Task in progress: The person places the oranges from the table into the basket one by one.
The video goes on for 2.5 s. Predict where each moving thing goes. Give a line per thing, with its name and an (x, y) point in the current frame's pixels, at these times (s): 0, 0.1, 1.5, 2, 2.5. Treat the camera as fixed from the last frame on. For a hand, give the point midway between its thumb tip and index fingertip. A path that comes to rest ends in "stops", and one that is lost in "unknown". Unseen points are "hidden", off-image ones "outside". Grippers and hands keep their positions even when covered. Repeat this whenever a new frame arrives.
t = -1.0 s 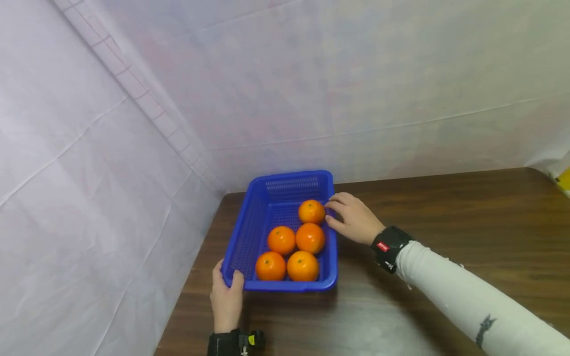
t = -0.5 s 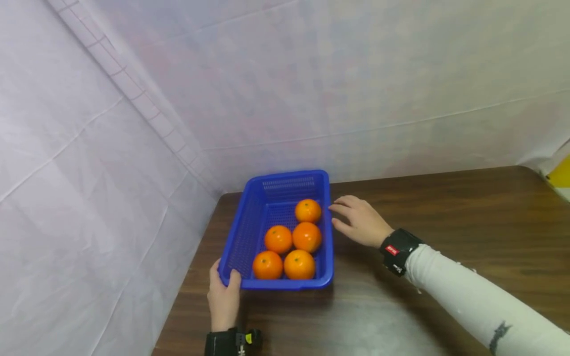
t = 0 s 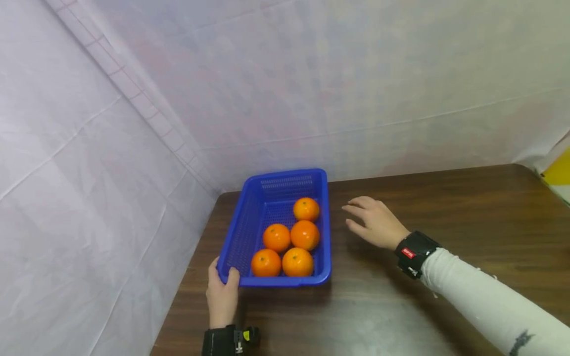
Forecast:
right hand: (342, 215) (344, 215) (398, 217) (421, 218) (450, 219)

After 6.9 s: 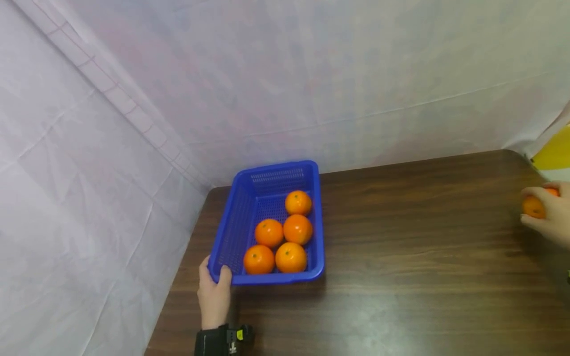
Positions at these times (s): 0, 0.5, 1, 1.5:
orange: (538, 204) (488, 192) (457, 187) (443, 188)
right hand: (522, 203) (471, 193) (440, 189) (427, 190)

